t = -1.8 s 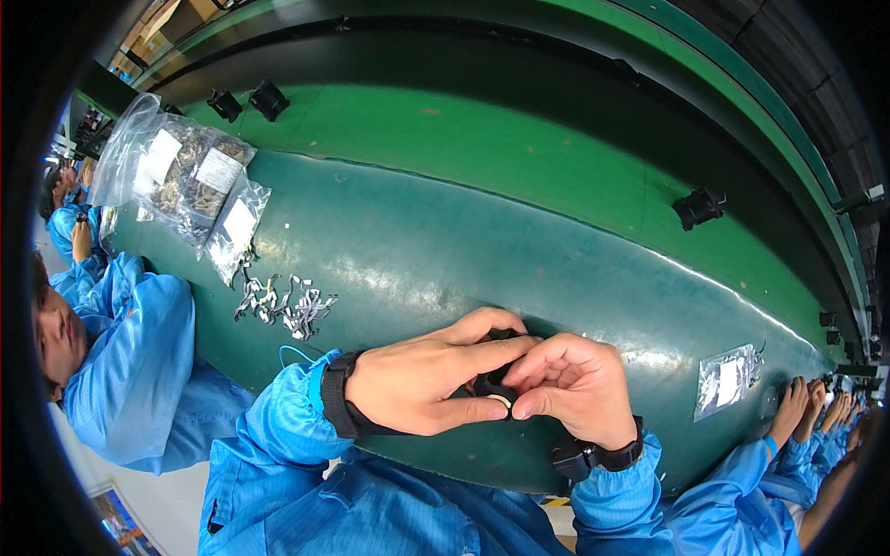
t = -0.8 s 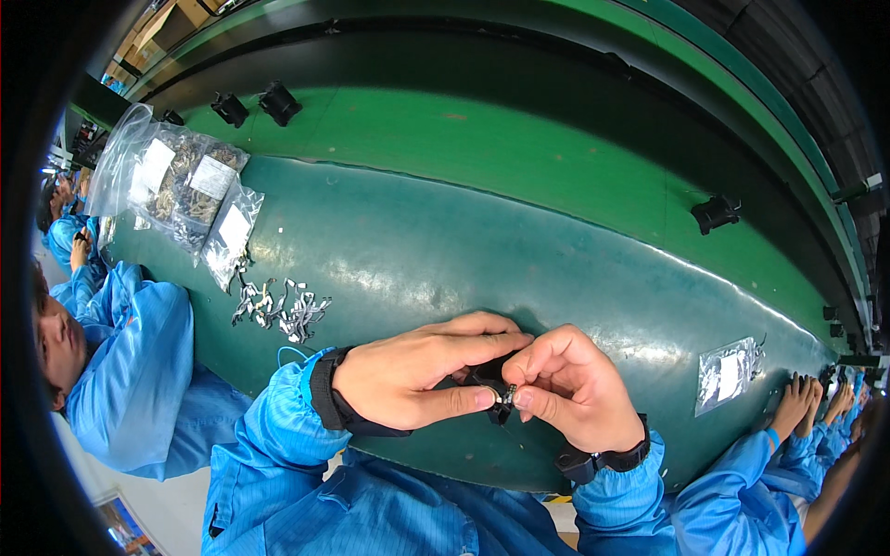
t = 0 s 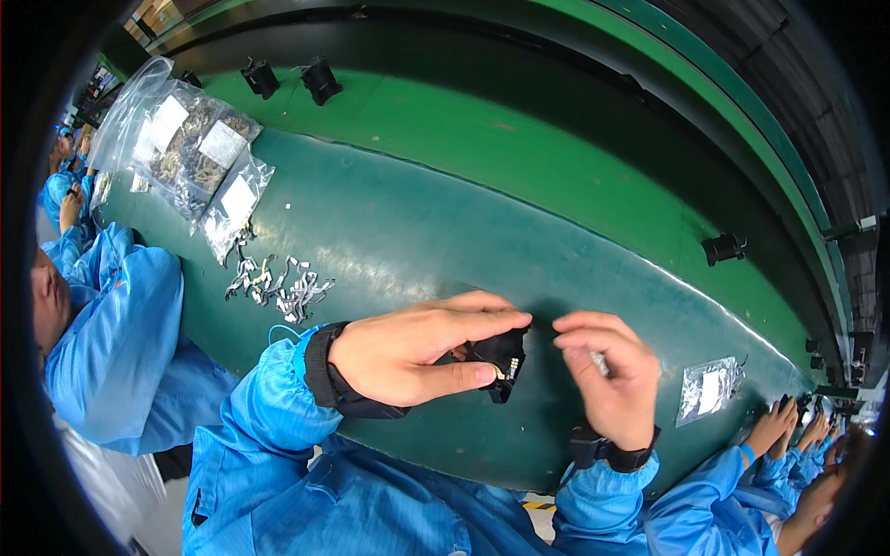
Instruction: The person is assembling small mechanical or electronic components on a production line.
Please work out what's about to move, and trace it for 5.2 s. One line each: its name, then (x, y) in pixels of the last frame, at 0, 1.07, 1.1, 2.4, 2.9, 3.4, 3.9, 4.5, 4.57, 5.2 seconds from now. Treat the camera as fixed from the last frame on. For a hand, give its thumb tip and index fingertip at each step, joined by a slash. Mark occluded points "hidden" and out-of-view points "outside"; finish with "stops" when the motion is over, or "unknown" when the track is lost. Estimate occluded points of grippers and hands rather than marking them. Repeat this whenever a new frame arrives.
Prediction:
black plastic housing: (498, 359) (501, 364) (502, 364) (501, 345) (520, 324) (511, 338) (508, 335) (504, 357) (505, 358) (506, 342)
thin flex ribbon cable: (502, 371) (490, 372) (494, 370) (503, 345) (517, 325) (504, 329) (501, 340) (504, 350) (506, 350) hidden
small white backing paper strip: (601, 363) (579, 333) stops
left hand: (486, 378)/(529, 321) (499, 392)/(525, 323) (500, 393)/(526, 324) (501, 398)/(500, 316) (491, 333)/(504, 308) (480, 331)/(494, 315) (468, 345)/(493, 326) (480, 353)/(498, 336) (479, 353)/(498, 337) (472, 352)/(492, 340)
right hand: (567, 354)/(561, 340) (524, 397)/(526, 376) (526, 396)/(528, 376) (526, 367)/(532, 352) (535, 347)/(541, 331) (524, 352)/(530, 334) (513, 356)/(517, 339) (517, 357)/(515, 342) (518, 357)/(516, 341) (511, 358)/(513, 344)

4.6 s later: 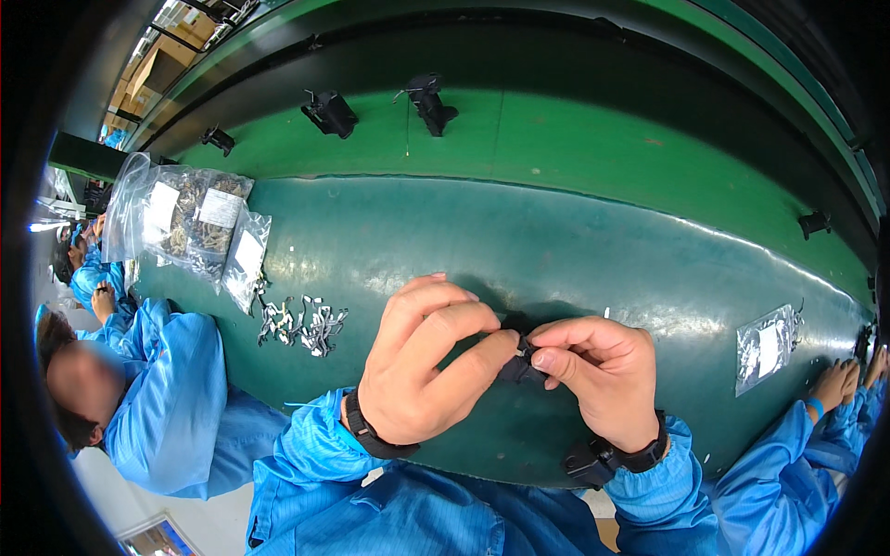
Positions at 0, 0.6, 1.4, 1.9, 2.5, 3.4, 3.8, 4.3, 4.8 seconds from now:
black plastic housing: (520, 359) (520, 342) (526, 316) (521, 346) (533, 361) (524, 357) (532, 353) (562, 332) (565, 273)
thin flex ribbon cable: (520, 350) hidden hidden (513, 365) (518, 378) hidden hidden hidden hidden
left hand: (494, 358)/(504, 341) (489, 357)/(502, 343) (501, 352)/(498, 347) (501, 345)/(496, 321) (510, 366)/(519, 335) (498, 372)/(519, 358) (505, 384)/(532, 350) (539, 381)/(535, 357) (551, 352)/(560, 322)
right hand: (535, 355)/(532, 338) (529, 357)/(529, 341) (527, 360)/(540, 341) (530, 366)/(540, 346) (533, 369)/(538, 352) (522, 386)/(528, 371) (536, 370)/(543, 357) (549, 375)/(548, 364) (570, 336)/(572, 335)

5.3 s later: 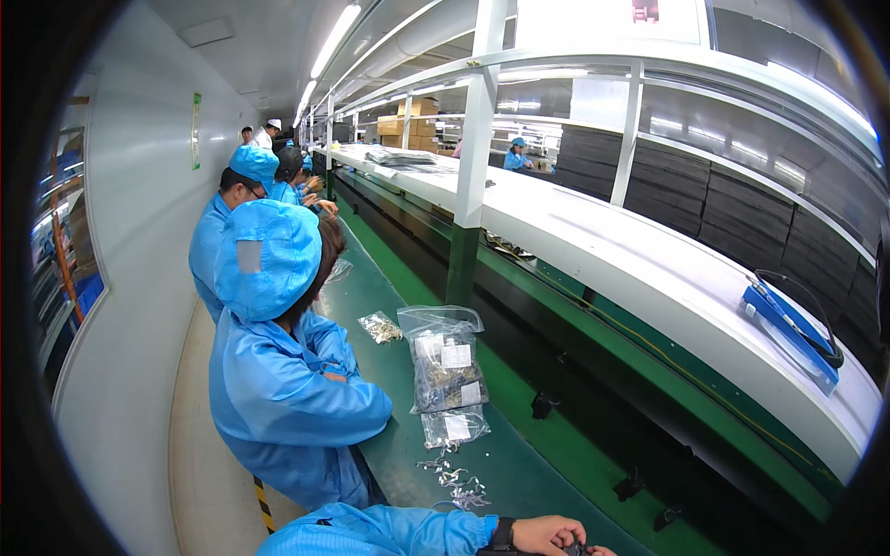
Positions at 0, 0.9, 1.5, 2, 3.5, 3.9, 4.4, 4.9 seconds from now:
black plastic housing: (574, 549) (571, 518) (609, 473) (635, 486) stops
left hand: outside/(584, 546) (569, 527)/(565, 509) (576, 523)/(581, 503) outside (576, 543)/(574, 539) (572, 544)/(567, 543) (579, 544)/(574, 543) (571, 544)/(567, 544)
right hand: (598, 554)/(596, 550) (556, 525)/(578, 501) (591, 474)/(611, 466) (543, 496)/(547, 489) (578, 544)/(580, 540) (576, 545)/(580, 541) (579, 546)/(579, 543) (572, 551)/(571, 550)

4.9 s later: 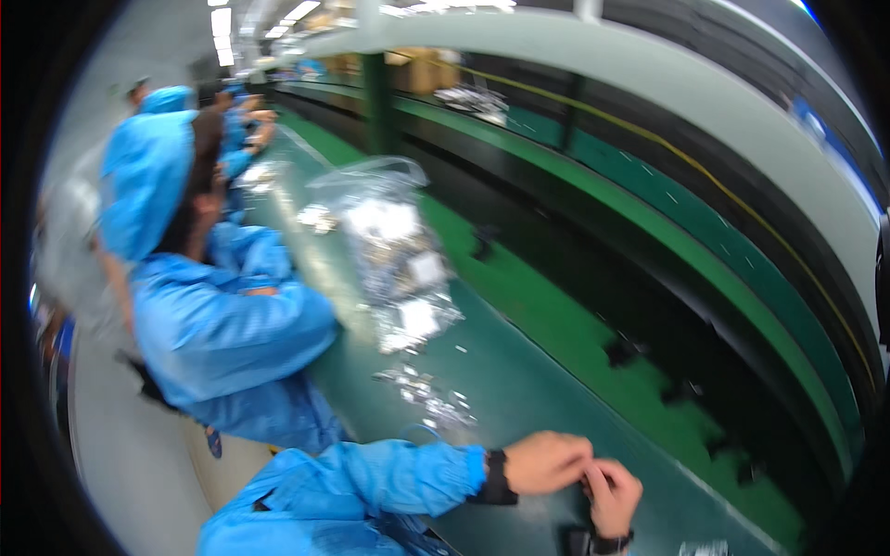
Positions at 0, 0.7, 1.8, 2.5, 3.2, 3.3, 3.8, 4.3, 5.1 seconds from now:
thin flex ribbon cable: hidden (568, 451) (567, 467) (569, 469) (570, 470) (570, 470) (570, 469) (571, 482) (599, 456)
left hand: (587, 465)/(583, 464) (572, 434)/(570, 437) (571, 452)/(567, 455) stops
right hand: (590, 470)/(588, 469) (578, 473)/(578, 468) (603, 508)/(611, 490) (597, 500)/(616, 481) (596, 495)/(614, 491) (592, 496)/(613, 494) (634, 469)/(635, 467) (612, 482)/(615, 471) (612, 465)/(608, 462)

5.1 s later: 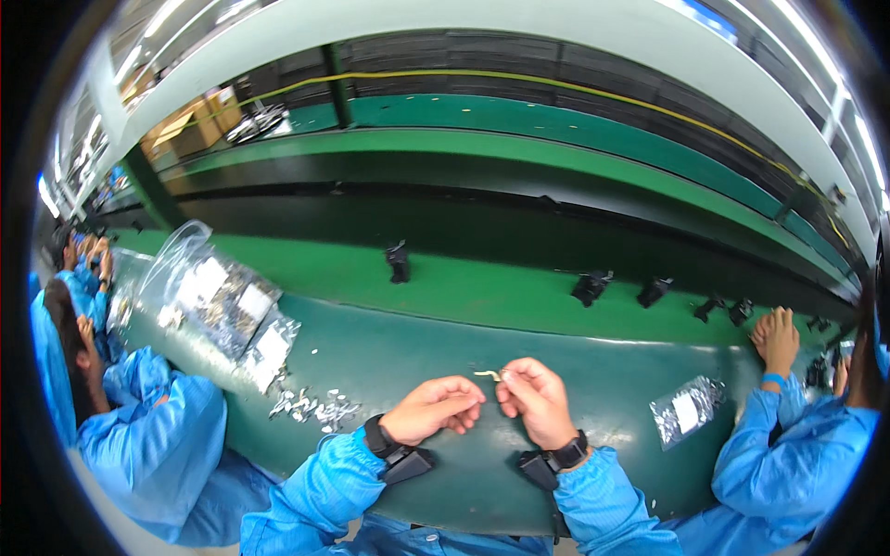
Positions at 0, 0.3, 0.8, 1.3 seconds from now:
thin flex ribbon cable: (488, 374) (469, 374) (475, 393) (463, 394)
right hand: (508, 376)/(503, 375) (493, 375)/(486, 374) (487, 391)/(482, 392) (484, 400)/(478, 396)

